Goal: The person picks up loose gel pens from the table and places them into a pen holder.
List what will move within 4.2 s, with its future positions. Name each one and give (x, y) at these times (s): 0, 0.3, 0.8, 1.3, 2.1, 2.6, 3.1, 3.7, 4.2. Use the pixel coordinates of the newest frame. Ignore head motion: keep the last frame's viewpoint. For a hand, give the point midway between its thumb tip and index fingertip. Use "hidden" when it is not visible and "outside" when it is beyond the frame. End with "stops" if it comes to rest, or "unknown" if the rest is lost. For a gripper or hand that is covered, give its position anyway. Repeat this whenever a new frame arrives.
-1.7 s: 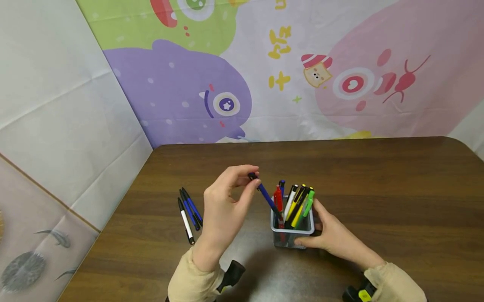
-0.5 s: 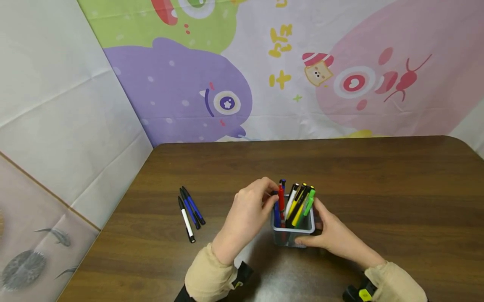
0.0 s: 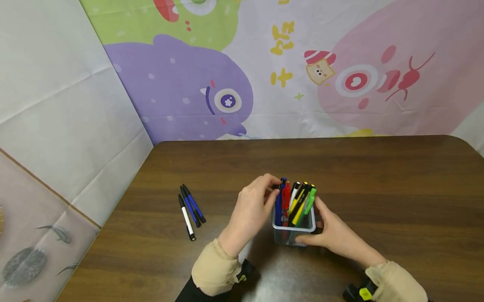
blue gel pen: (194, 203) (194, 203) (194, 203) (194, 203) (186, 191) (187, 196) (191, 196) (204, 194) (230, 173)
left hand: (275, 185) (276, 185) (276, 186) (246, 189) (205, 200) (210, 206) (214, 204) (220, 190) (231, 168)

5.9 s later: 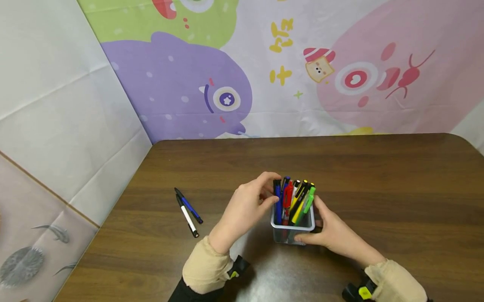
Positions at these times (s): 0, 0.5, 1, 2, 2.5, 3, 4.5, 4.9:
blue gel pen: (189, 206) (189, 206) (189, 206) (180, 195) (180, 196) hidden (263, 187) (278, 201)
left hand: (276, 186) (277, 186) (276, 184) (201, 204) (204, 209) unknown

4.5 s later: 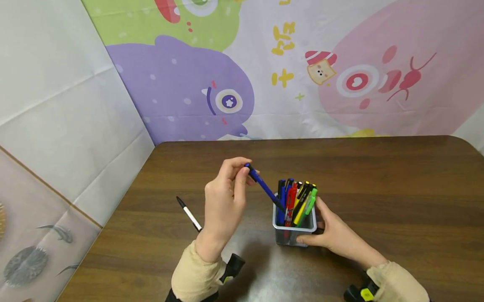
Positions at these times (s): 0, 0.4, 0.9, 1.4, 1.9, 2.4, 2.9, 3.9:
blue gel pen: (265, 187) (280, 201) (284, 208) stops
white and black gel pen: (190, 216) (190, 216) (190, 216) (190, 216) (190, 216) (190, 216) (196, 223) (208, 203)
left hand: (247, 165) (269, 178) (281, 187) (278, 191) (275, 190) (239, 202) (200, 210) (205, 200)

